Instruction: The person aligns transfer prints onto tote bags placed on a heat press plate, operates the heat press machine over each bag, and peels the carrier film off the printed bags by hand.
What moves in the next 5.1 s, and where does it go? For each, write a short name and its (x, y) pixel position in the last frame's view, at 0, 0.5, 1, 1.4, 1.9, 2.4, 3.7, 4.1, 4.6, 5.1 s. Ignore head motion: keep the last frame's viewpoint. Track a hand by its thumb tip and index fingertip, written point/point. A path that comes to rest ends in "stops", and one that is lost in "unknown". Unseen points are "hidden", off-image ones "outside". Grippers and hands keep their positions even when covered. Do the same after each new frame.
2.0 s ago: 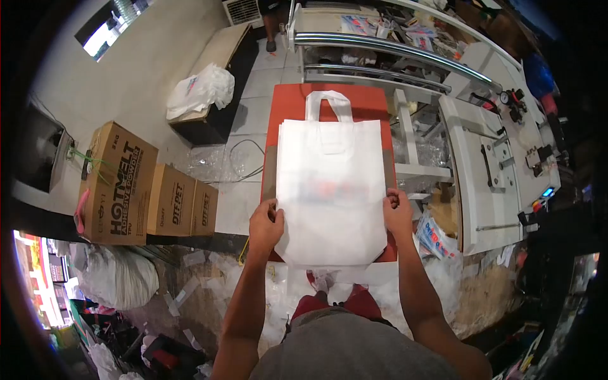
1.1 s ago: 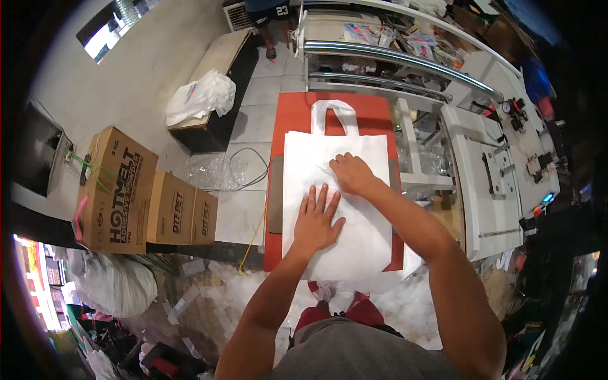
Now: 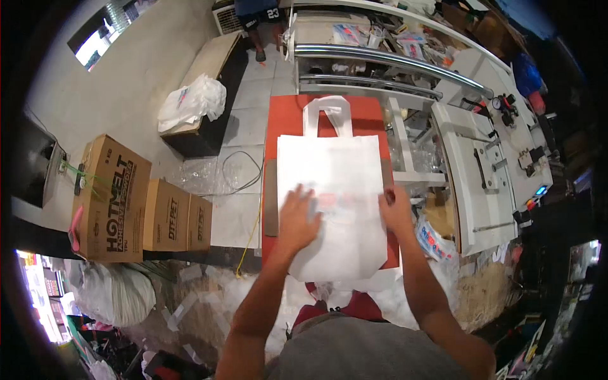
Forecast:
DepEd logo transfer sheet: hidden hidden hidden hidden hidden hidden (341, 205) (333, 196) stops
left hand: (317, 213)/(310, 191) (281, 245)/(274, 241) (280, 243)/(275, 240) (276, 245)/(273, 242) (275, 323)/(268, 324) (346, 326)/(340, 327) (301, 203)/(296, 195) (293, 187)/(289, 182) (298, 217)/(295, 203) (298, 219)/(296, 207)
right hand: (380, 193)/(384, 187) (384, 236)/(389, 232) (383, 232)/(387, 230) (390, 231)/(390, 227) (436, 263)/(441, 259) (444, 257)/(448, 254) (386, 205)/(391, 196) (365, 221)/(368, 205) stops

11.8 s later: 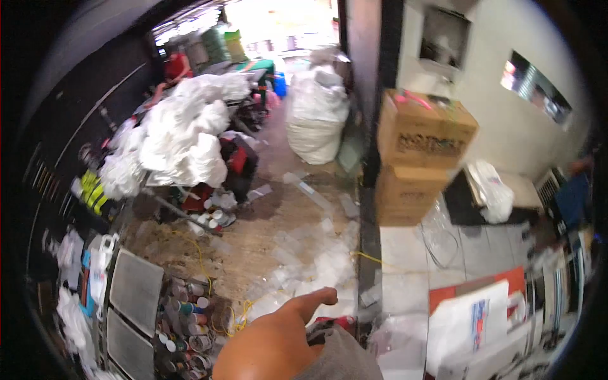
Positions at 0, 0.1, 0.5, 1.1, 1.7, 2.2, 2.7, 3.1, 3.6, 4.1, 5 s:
white heat press head with control box: (508, 359) (508, 359) (505, 377) (494, 347) (498, 317) stops

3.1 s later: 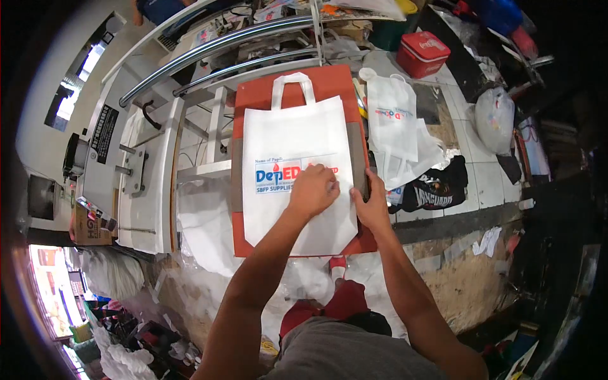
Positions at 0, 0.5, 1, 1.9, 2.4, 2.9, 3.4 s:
clear carrier film: (296, 175) (191, 244) hidden hidden hidden hidden hidden
left hand: (333, 184)/(327, 175) (196, 263)/(195, 267) (202, 288)/(202, 286) unknown
right hand: (355, 189)/(370, 168) (354, 189)/(368, 169) (350, 197)/(360, 185) (352, 230)/(364, 222) (365, 193)/(375, 179) (351, 211)/(354, 201) (349, 216)/(367, 207)

